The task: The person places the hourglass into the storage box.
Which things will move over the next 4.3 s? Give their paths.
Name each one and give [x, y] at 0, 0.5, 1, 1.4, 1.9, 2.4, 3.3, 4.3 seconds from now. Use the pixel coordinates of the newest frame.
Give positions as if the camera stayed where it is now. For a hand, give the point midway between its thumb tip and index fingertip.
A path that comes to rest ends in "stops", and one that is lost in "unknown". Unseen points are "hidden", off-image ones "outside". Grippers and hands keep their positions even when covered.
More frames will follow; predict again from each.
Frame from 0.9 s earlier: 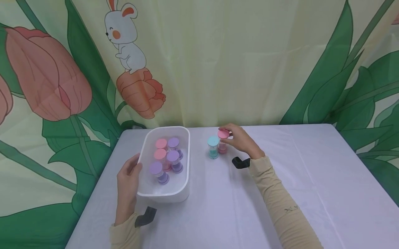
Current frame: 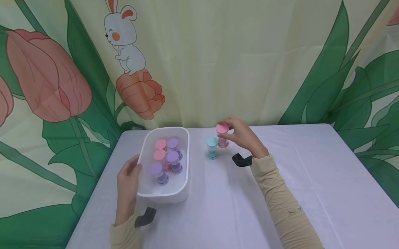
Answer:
pink hourglass: [223, 136] [222, 133] [223, 133] [222, 130] [214, 127] [201, 129] [183, 136] [172, 150]
right hand: [221, 132] [220, 128] [221, 128] [220, 125] [212, 122] [199, 124] [178, 130] [166, 145]

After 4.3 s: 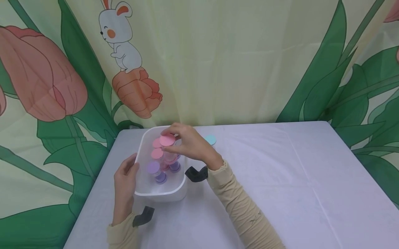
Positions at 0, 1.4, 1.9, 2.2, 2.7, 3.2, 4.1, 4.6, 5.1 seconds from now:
pink hourglass: [169, 149] [168, 164] [170, 166] [170, 168] [170, 170] stops
right hand: [164, 144] [164, 160] [166, 164] [166, 166] [165, 167] [166, 169] [172, 160] [179, 153] [189, 146]

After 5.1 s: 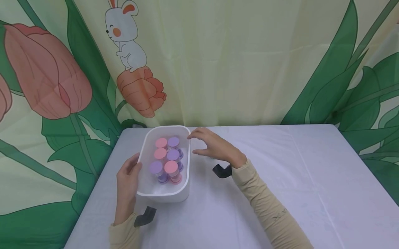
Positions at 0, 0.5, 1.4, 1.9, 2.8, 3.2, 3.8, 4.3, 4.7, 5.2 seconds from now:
teal hourglass: [214, 146] [214, 146] [214, 146] [214, 147] [209, 143] [205, 144] [200, 145] [188, 146] [174, 150] [164, 158]
right hand: [193, 147] [201, 144] [210, 143] [212, 143] [206, 140] [203, 140] [197, 140] [184, 139] [171, 143] [159, 151]

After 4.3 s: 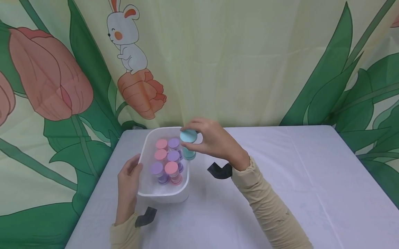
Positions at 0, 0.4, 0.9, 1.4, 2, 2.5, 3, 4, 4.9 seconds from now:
teal hourglass: [189, 145] [177, 149] [167, 157] [159, 165] [155, 174] [155, 177] [156, 182] [157, 185] [159, 184]
right hand: [184, 140] [172, 144] [160, 152] [151, 161] [147, 170] [148, 175] [149, 182] [153, 182] [160, 169]

